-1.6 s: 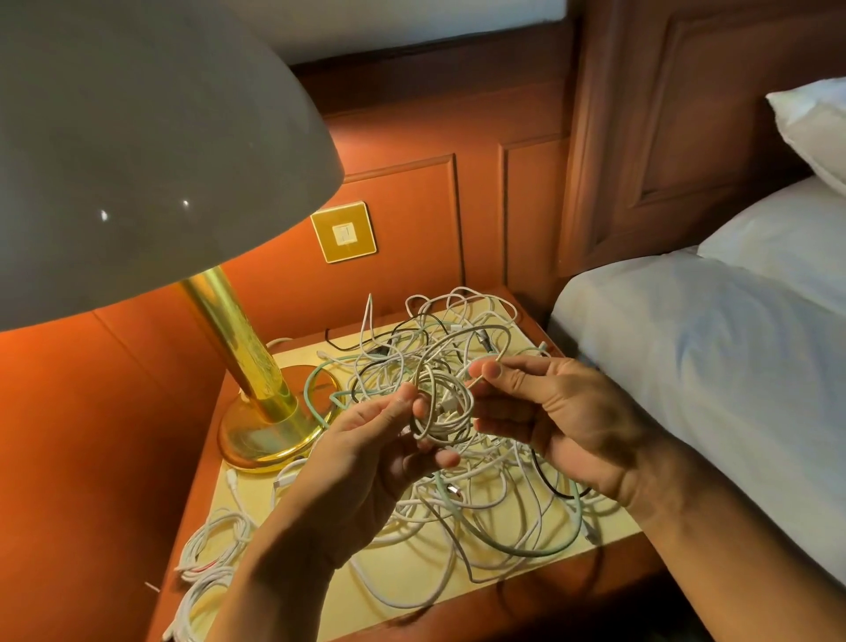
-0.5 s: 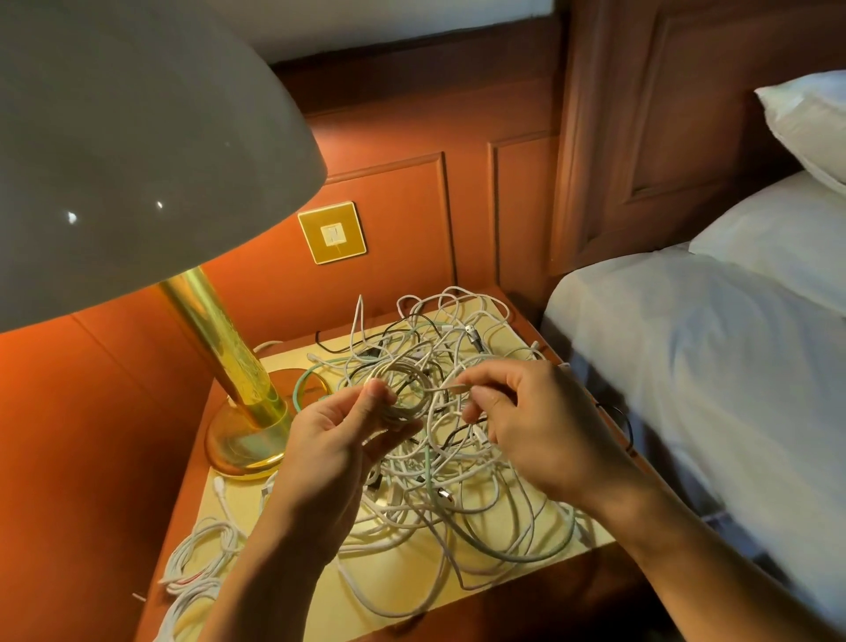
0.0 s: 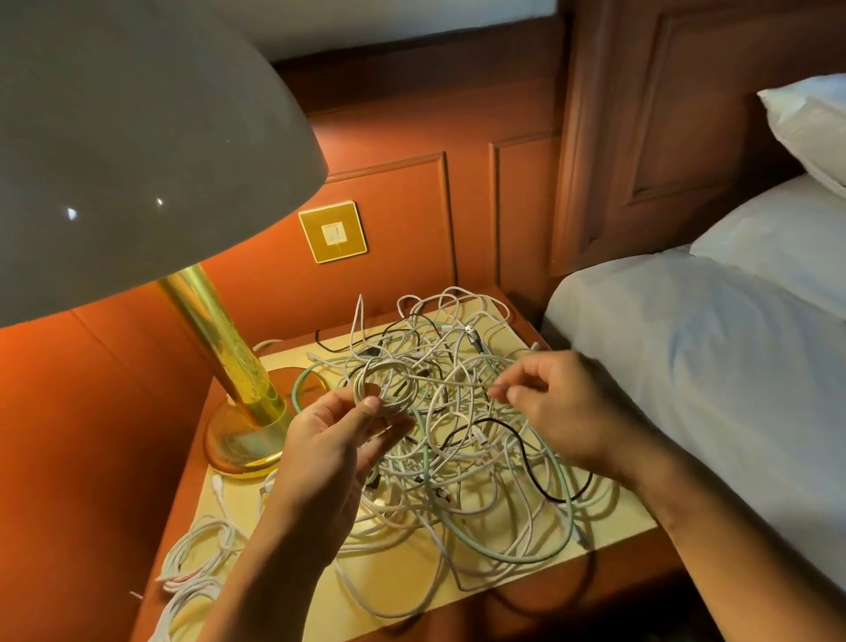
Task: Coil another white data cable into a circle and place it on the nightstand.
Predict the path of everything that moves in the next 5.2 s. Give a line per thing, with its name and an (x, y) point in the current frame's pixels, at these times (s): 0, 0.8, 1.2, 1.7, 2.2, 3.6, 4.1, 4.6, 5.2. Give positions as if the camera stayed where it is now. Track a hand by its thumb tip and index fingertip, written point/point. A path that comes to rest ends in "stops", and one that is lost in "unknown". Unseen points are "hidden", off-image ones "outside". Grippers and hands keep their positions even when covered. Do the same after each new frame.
beige data cable: (385, 388) (429, 428) (433, 418) (439, 434) (430, 412) (442, 418) (401, 406) (268, 462) (151, 516)
left hand: (377, 400)/(387, 396) (422, 433)/(419, 425) (422, 394)/(435, 422) (417, 428)/(435, 437) (406, 421)/(428, 420) (428, 417)/(429, 419) (374, 405)/(386, 416) (255, 453)/(271, 448) (150, 507)/(169, 509)
right hand: (509, 383)/(488, 391) (482, 414)/(485, 431) (457, 387)/(443, 380) (474, 403)/(455, 404) (481, 388)/(476, 372) (467, 417)/(447, 380) (458, 389)/(450, 380) (340, 457)/(338, 438) (269, 532)/(271, 499)

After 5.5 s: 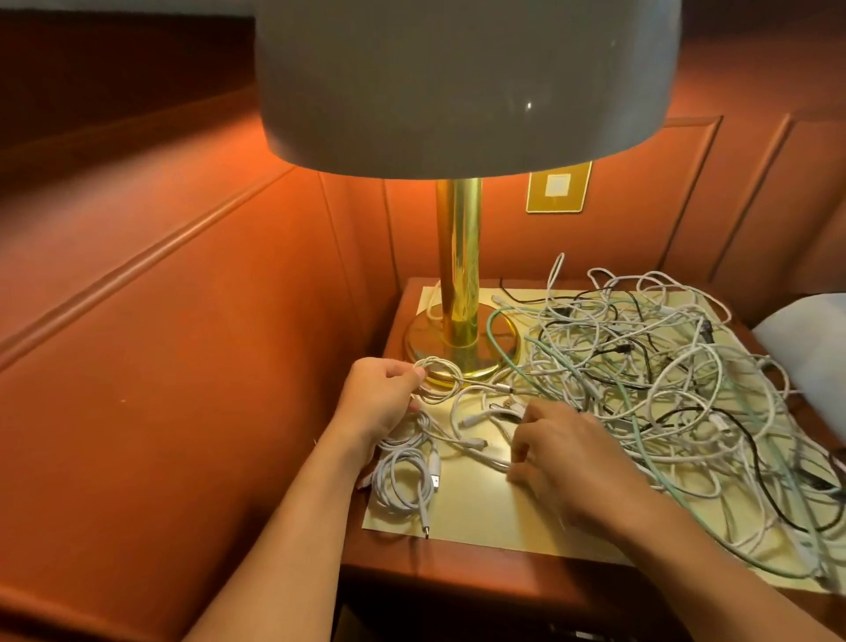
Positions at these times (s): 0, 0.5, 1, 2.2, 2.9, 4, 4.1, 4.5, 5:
beige data cable: (436, 379) (462, 408) (489, 432) (548, 537) (584, 522) stops
white data cable: hidden hidden hidden (737, 370) (778, 348) outside (824, 276) (825, 350) (736, 341)
left hand: (420, 365)/(428, 378) (440, 387)/(433, 419) (460, 402)/(454, 427) (490, 407)/(504, 412) (764, 359)/(769, 289) (700, 268)/(678, 250) (660, 270)/(644, 255) (829, 343)/(805, 379) (694, 296)/(725, 319)
right hand: (497, 464)/(506, 454) (581, 423)/(591, 433) (586, 399)/(595, 409) (742, 366)/(762, 363) (789, 363)/(768, 344) outside outside (784, 377)/(773, 363) (781, 382)/(771, 389)

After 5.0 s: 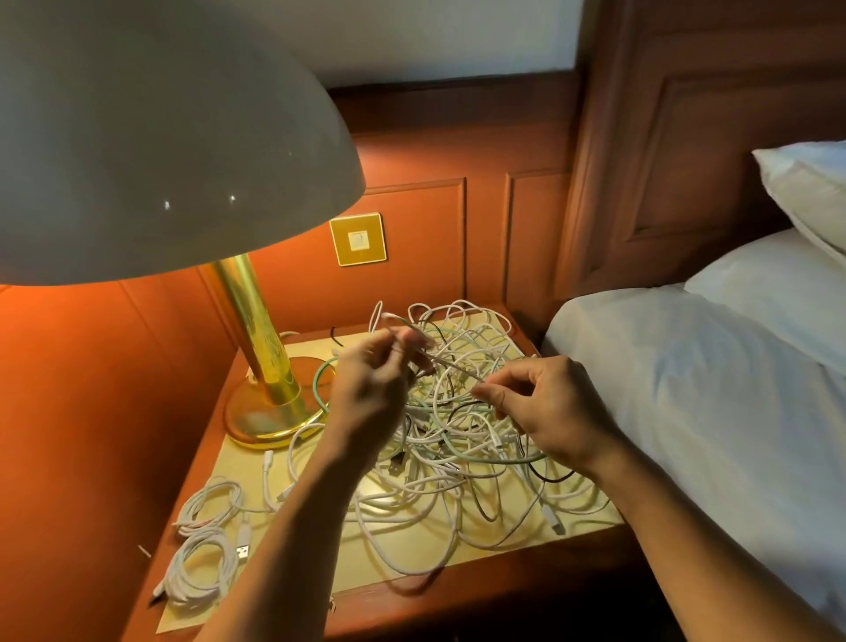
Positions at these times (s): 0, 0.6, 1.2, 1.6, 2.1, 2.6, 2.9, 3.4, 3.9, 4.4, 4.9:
white data cable: (443, 361) (441, 388) (431, 385) (295, 348) (410, 398) (369, 369) (314, 356) (314, 377) (405, 407) (441, 370) (450, 377)
left hand: (406, 333)/(430, 347) (442, 388)/(454, 386) (457, 386)/(461, 389) (308, 321)/(315, 346) (428, 407)/(429, 366) (371, 355)/(386, 354) (309, 339)/(324, 347) (316, 414)/(310, 353) (373, 362)/(388, 353) (415, 394)/(424, 392) (420, 403)/(420, 429)
right hand: (476, 387)/(478, 393) (477, 393)/(478, 378) (453, 414)/(444, 400) (495, 391)/(492, 387) (456, 386)/(450, 378) (449, 395)/(445, 391) (483, 359)/(477, 369) (533, 385)/(537, 397) (448, 370)/(432, 392) (492, 360)/(482, 357) (503, 351)/(504, 344)

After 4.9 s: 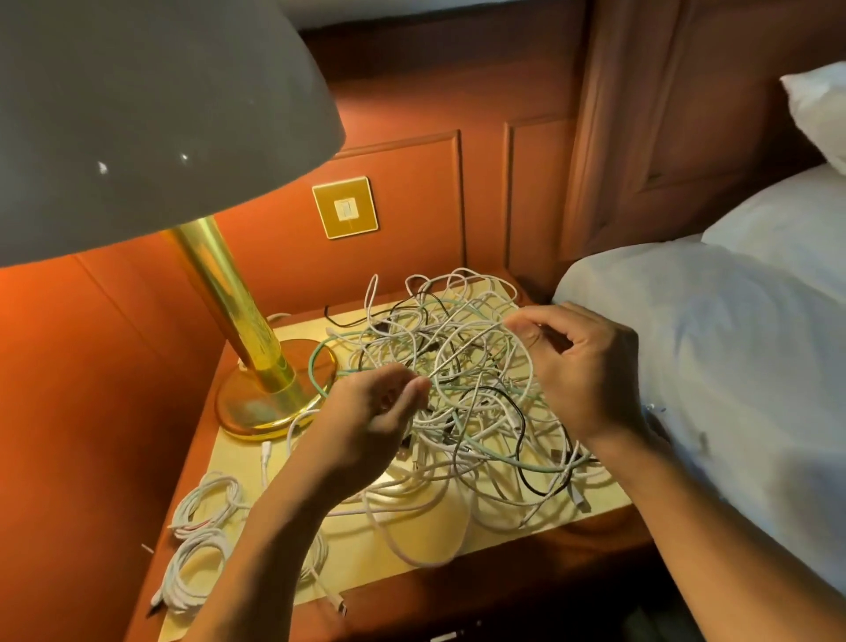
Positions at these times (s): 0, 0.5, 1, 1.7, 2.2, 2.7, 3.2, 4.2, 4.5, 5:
white data cable: (456, 352) (361, 365) (409, 386) (380, 365) (347, 346) (419, 395) (447, 416) (394, 382) (411, 433) (401, 410)
left hand: (425, 383)/(426, 411) (313, 329)/(336, 291) (378, 392)/(405, 391) (367, 371)/(399, 362) (341, 343)/(359, 310) (403, 402)/(442, 389) (423, 434)/(481, 422) (355, 367)/(427, 362) (362, 375)/(450, 440) (293, 332)/(435, 413)
right hand: (515, 319)/(515, 312) (420, 399)/(411, 390) (435, 374)/(438, 364) (439, 377)/(420, 354) (421, 396)/(419, 405) (450, 374)/(448, 356) (476, 350)/(473, 335) (418, 425)/(416, 410) (455, 370)/(451, 352) (464, 374)/(459, 359)

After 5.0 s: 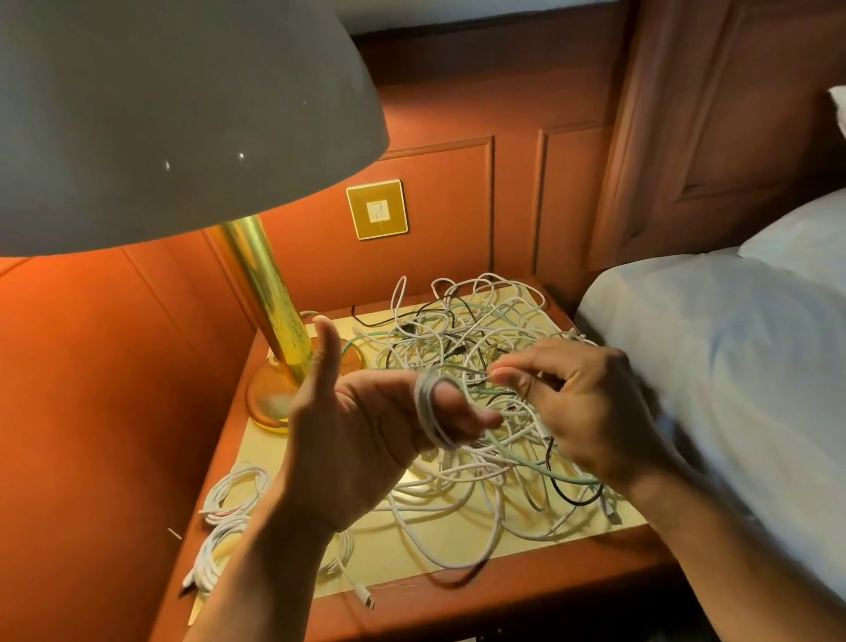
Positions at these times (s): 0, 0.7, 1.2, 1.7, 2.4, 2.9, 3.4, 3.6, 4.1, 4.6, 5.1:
white data cable: (438, 408) (408, 366) (443, 421) (425, 395) (411, 362) (439, 409) (399, 356) (403, 357) (449, 409) (457, 401) (444, 382)
left hand: (338, 325)/(473, 411) (363, 337)/(424, 347) (425, 367)/(472, 424) (380, 351)/(422, 391) (399, 428)/(438, 348) (417, 446)/(441, 443) (381, 371)/(412, 315) (412, 408)/(430, 338) (467, 426)/(461, 436) (466, 417)/(480, 412) (452, 402)/(466, 394)
right hand: (500, 375)/(494, 360) (462, 404)/(469, 399) (474, 396)/(479, 375) (486, 388)/(473, 368) (446, 437)/(440, 432) (484, 382)/(475, 363) (459, 407)/(442, 399) (455, 427)/(441, 421) (483, 394)/(456, 364) (482, 388)/(460, 362) (462, 369)/(453, 365)

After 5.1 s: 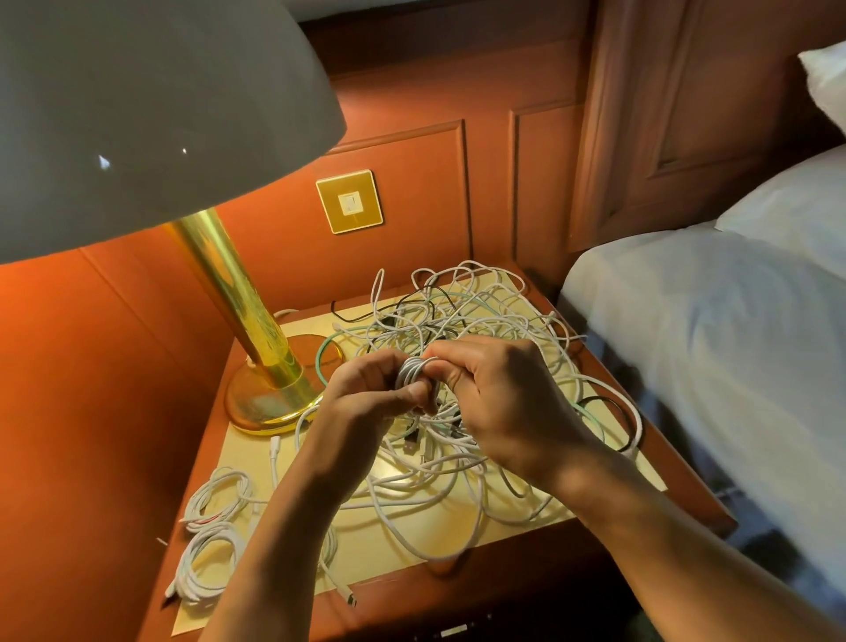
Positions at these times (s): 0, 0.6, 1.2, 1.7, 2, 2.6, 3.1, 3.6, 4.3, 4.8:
white data cable: (415, 376) (442, 383) (458, 391) (441, 383) (444, 386) (455, 405) (453, 391) (440, 384) (435, 384) (446, 366)
left hand: (424, 395)/(437, 386) (445, 382)/(433, 365) (453, 385)/(445, 358) (432, 373)/(429, 344) (430, 377)/(428, 354) (445, 395)/(439, 370) (440, 381)/(440, 372) (428, 373)/(421, 360) (420, 373)/(419, 368) (429, 370)/(429, 365)
right hand: (433, 361)/(424, 358) (456, 358)/(447, 342) (477, 364)/(470, 348) (497, 379)/(469, 380) (473, 351)/(467, 377) (472, 362)/(469, 348) (473, 360)/(452, 362) (438, 390)/(432, 368) (471, 357)/(463, 362) (501, 333)/(488, 332)

